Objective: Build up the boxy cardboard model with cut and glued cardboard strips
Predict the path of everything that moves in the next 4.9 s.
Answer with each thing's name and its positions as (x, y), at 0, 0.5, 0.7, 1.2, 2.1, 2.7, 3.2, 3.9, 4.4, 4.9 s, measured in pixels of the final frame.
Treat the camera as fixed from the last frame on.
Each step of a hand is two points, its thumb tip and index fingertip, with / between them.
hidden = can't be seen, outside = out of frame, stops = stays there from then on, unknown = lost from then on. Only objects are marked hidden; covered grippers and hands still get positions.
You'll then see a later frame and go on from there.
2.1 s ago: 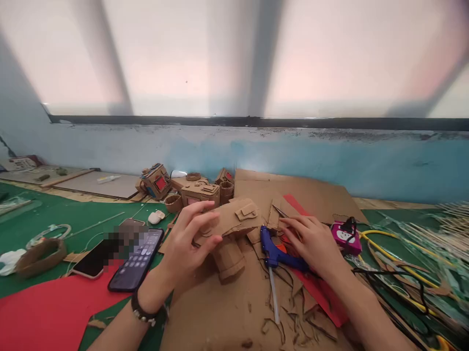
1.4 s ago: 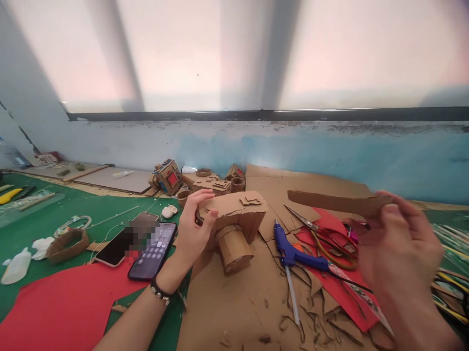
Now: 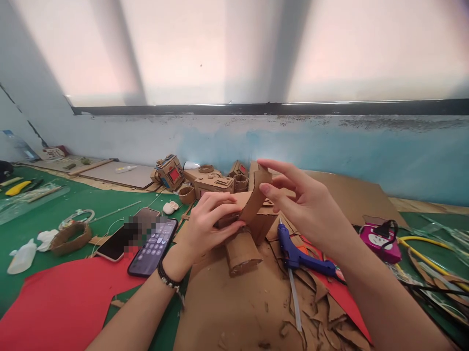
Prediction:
cardboard strip: (255, 198) (267, 214) (259, 217) (260, 218) (254, 214) (261, 209) (262, 207) (262, 206) (264, 206) (261, 210)
left hand: (243, 221)/(242, 210) (238, 213)/(240, 209) (237, 213)/(240, 209) (237, 213)/(239, 208) (237, 214)/(239, 207) (238, 214)/(239, 207) (230, 208)/(238, 208) stops
right hand: (261, 183)/(255, 163) (262, 202)/(250, 184) (262, 210)/(245, 197) (263, 210)/(245, 199) (260, 205)/(247, 190) (267, 199)/(260, 184) (273, 197)/(273, 180) (265, 200)/(264, 180) (270, 202)/(269, 178) (264, 205)/(258, 185)

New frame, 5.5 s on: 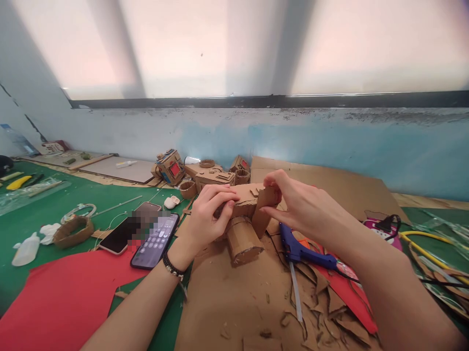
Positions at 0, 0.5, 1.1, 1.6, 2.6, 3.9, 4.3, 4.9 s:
cardboard strip: (265, 207) (270, 197) (277, 194) (270, 206) (270, 220) (266, 199) (271, 193) (255, 206)
left hand: (231, 200)/(239, 201) (231, 200)/(240, 201) (232, 200)/(240, 200) (241, 204)/(240, 202) (241, 205)/(240, 201) (239, 204)/(239, 202) (242, 207)/(238, 201) (242, 202)/(239, 202)
right hand: (268, 205)/(267, 190) (278, 191)/(283, 171) (282, 192)/(265, 171) (274, 195)/(258, 182) (265, 209)/(258, 191) (275, 196)/(262, 204) (273, 188)/(261, 191) (252, 200)/(254, 203)

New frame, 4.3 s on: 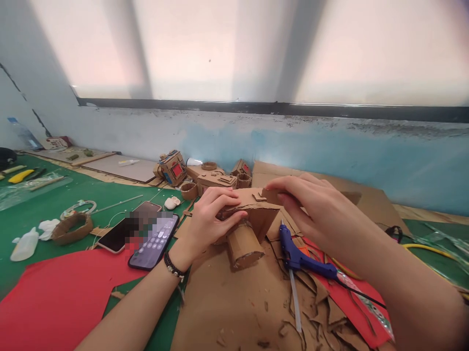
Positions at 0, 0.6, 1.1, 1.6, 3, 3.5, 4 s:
cardboard camera model: (243, 223) (242, 225) (242, 224) (241, 226) (245, 225) (248, 231) (248, 230)
cardboard strip: (274, 198) (256, 210) (255, 214) (257, 215) (336, 218) (327, 227) (293, 205)
left hand: (244, 210)/(240, 204) (244, 205)/(241, 206) (244, 208)/(245, 204) (243, 205)/(245, 205) (243, 214)/(235, 186) (243, 214)/(237, 195) (244, 213)/(234, 190)
right hand: (276, 192)/(264, 195) (254, 204)/(256, 207) (253, 204)/(256, 208) (252, 203)/(254, 209) (337, 154)/(301, 158) (331, 149)/(294, 179) (268, 197)/(281, 201)

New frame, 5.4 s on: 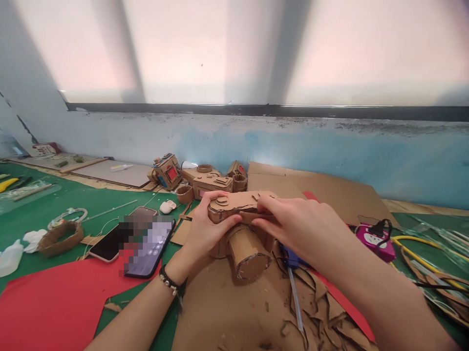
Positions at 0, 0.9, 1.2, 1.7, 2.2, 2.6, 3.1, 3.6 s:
cardboard strip: (253, 215) (261, 213) (263, 212) (268, 206) (260, 194) (257, 202) (260, 215) (288, 187)

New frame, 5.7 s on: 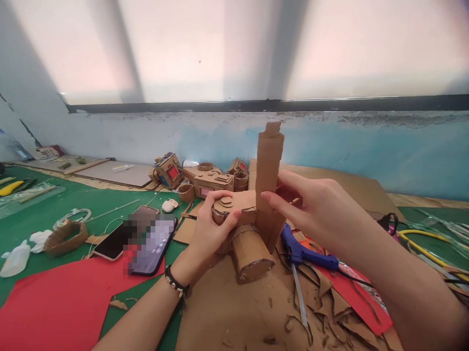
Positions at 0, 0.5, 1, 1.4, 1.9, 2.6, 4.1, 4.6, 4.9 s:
cardboard strip: (267, 183) (271, 185) (259, 190) (255, 188) (259, 191) (279, 188) (298, 153) (304, 155) (286, 151)
left hand: (237, 209)/(230, 197) (237, 207)/(230, 197) (242, 209)/(231, 197) (248, 217)/(231, 197) (249, 220)/(234, 198) (226, 181)/(229, 168) (292, 177)/(316, 175) (288, 163)/(282, 136) (285, 138)/(281, 141)
right hand: (265, 193)/(280, 205) (266, 193)/(279, 208) (261, 205)/(255, 200) (253, 205)/(260, 205) (268, 177)/(257, 157) (294, 168)/(291, 139) (304, 156)/(296, 145) (355, 129)/(357, 109) (320, 147)/(345, 128)

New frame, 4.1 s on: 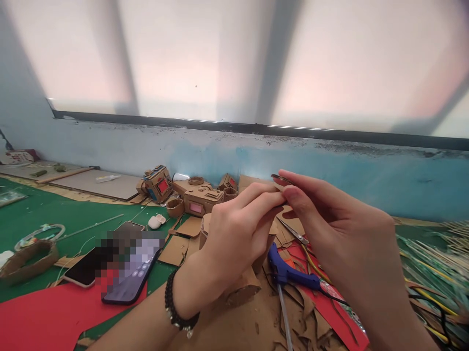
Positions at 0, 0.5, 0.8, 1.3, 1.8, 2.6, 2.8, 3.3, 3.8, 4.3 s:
cardboard strip: (278, 182) (283, 185) (268, 181) (241, 180) (243, 179) (245, 182) (243, 181) (255, 182) (255, 181) (259, 183)
left hand: (274, 203)/(293, 202) (271, 190)/(265, 167) (268, 170)/(265, 169) (253, 188)/(250, 177) (255, 181)/(253, 174) (275, 181)/(275, 196) (281, 185)/(275, 197) (282, 185)/(269, 177) (278, 192)/(267, 163) (265, 177)/(271, 172)
right hand: (283, 186)/(277, 175) (319, 171)/(320, 154) (294, 182)/(312, 169) (267, 201)/(261, 190) (267, 199)/(257, 182) (271, 204)/(261, 181) (264, 208)/(267, 183) (281, 195)/(287, 179) (274, 199)/(274, 192) (271, 198)/(267, 199)

